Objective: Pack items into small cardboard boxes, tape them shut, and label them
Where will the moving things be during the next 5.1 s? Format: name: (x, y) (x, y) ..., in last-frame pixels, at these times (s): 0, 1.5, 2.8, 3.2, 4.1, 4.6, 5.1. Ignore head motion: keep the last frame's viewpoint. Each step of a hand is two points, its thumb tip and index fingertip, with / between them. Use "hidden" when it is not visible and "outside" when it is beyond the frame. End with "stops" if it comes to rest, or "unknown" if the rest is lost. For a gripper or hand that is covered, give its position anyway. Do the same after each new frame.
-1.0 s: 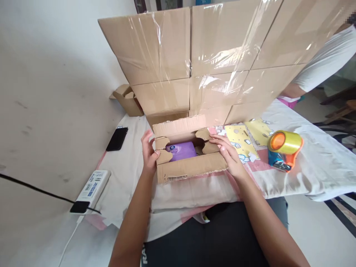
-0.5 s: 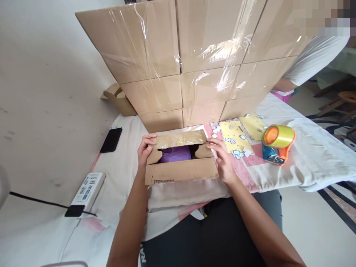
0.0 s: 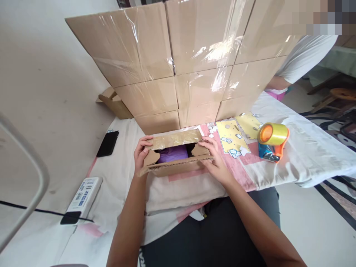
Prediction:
left hand: (148, 148)/(152, 147) (149, 153)/(151, 148) (150, 154)/(154, 157) stops

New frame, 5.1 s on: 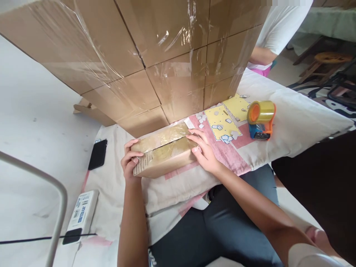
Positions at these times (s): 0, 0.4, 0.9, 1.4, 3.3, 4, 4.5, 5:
orange and blue tape dispenser: (261, 119) (261, 119) (260, 120) (243, 134) (274, 200) (247, 127) stops
strip of clear tape: hidden hidden hidden hidden (201, 207) (182, 212) (185, 218) (176, 191)
left hand: (138, 159)/(142, 157) (135, 159)/(137, 151) (121, 182)/(120, 172) (203, 189)/(205, 183) (166, 211)/(172, 212) (165, 220)/(173, 219) (188, 219)/(195, 217) (175, 216)/(173, 195)
right hand: (193, 148)/(185, 137) (204, 139)/(203, 124) (256, 119)/(257, 115) (238, 136)/(241, 131) (300, 177)/(300, 208) (269, 109)/(259, 117) (190, 226)/(183, 221) (179, 196)/(177, 205)

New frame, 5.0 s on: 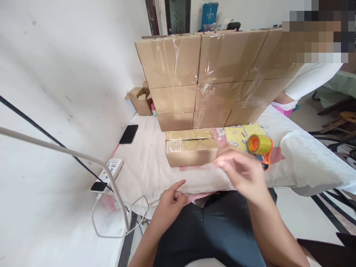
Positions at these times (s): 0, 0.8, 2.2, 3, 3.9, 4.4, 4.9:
small cardboard box with taped flaps: (191, 148) (188, 147) (186, 147) (186, 147) (182, 148) (180, 149) (184, 146)
strip of clear tape: (200, 172) (189, 142) hidden hidden hidden hidden hidden
small white label sticker: hidden hidden (246, 143) (257, 146) (214, 150) (213, 148) (210, 146)
left hand: (189, 194)/(187, 183) (189, 164)/(186, 149) (218, 167)/(219, 160) (236, 146)/(235, 150) (175, 145)/(162, 138) stops
right hand: (217, 164)/(214, 168) (190, 126)/(197, 118) (244, 143)/(244, 147) (257, 146)/(254, 146) (216, 153)/(209, 148) (217, 161)/(212, 148) (211, 163)/(208, 145)

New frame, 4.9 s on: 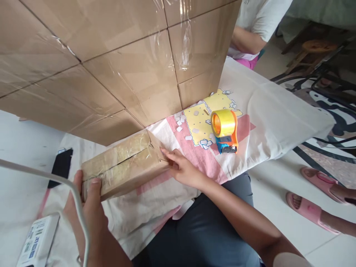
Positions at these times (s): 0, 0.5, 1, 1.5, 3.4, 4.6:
small cardboard box with taped flaps: (125, 165) (127, 164) (130, 165) (130, 165) (142, 192) (320, 224)
small white label sticker: (162, 148) (163, 151) (167, 153) (170, 156) (189, 199) hidden
right hand: (170, 171)/(159, 149) (171, 173)/(160, 157) (174, 155)/(169, 147) (169, 157)/(166, 153) (186, 229)/(186, 207) outside

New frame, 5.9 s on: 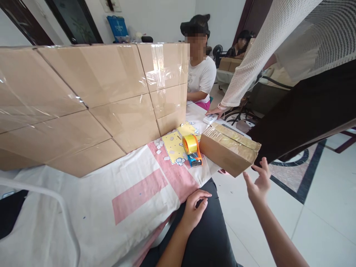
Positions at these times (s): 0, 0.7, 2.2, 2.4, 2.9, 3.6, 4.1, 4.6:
small cardboard box with taped flaps: (229, 149) (226, 131) (198, 108) stops
pink and white soft pack: hidden hidden outside outside (27, 148) (19, 159) outside (153, 214)
left hand: (206, 199)/(211, 197) (206, 199)/(210, 201) (16, 231)/(37, 229) outside (5, 153)/outside outside outside outside
right hand: (245, 171)/(255, 163) (238, 140)/(245, 122) (88, 164)/(102, 169) (41, 187)/(46, 191) (12, 156)/(27, 150) (15, 164)/(13, 163) (26, 224)/(47, 223) (171, 212)/(176, 220)

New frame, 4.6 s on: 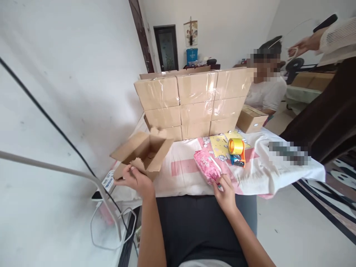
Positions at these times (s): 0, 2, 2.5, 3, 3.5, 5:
open cardboard box with notched flaps: (142, 156) (173, 156) (178, 162) (177, 157) (176, 158) (180, 157)
pink and white soft pack: (207, 165) (196, 183) (176, 135) (172, 160) (173, 162) (179, 158)
right hand: (212, 179)/(215, 187) (205, 208)/(197, 157) (186, 152)/(180, 127) (181, 164)/(175, 155) (183, 165)/(174, 158) unknown

